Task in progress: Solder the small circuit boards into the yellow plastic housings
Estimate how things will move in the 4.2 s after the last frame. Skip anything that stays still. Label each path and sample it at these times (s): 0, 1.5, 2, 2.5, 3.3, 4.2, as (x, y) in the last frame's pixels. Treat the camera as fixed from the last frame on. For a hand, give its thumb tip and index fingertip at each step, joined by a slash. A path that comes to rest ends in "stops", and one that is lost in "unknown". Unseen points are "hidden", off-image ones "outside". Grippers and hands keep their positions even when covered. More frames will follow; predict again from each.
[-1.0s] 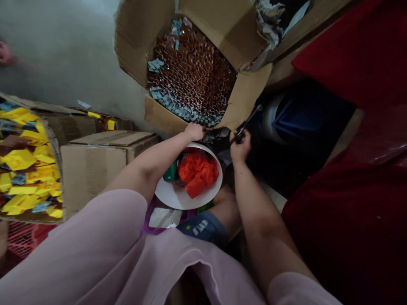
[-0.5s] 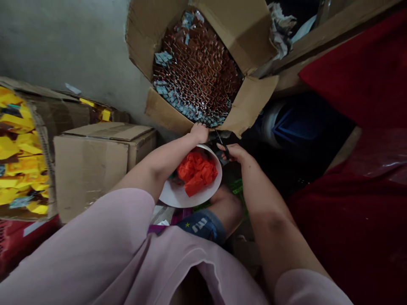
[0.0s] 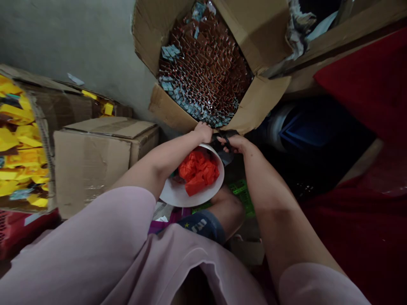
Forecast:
black-handled scissors: (224, 139) (217, 136) (214, 139) (224, 150) (227, 120) (195, 113)
left hand: (212, 141)/(209, 136) (210, 143)/(208, 138) (208, 144)/(206, 139) (188, 125)/(187, 119) (174, 108)/(171, 99) (169, 107)/(169, 100)
right hand: (217, 141)/(220, 144) (209, 136)/(212, 139) (210, 139)/(213, 141) (219, 150)/(222, 150) (221, 130)/(228, 123) (189, 119)/(195, 117)

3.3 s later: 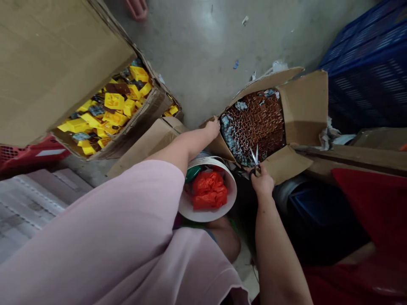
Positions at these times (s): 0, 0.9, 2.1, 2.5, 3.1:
black-handled scissors: (256, 164) (238, 148) hidden (223, 124) hidden
right hand: (249, 169)/(256, 167) (231, 150)/(235, 150) unknown

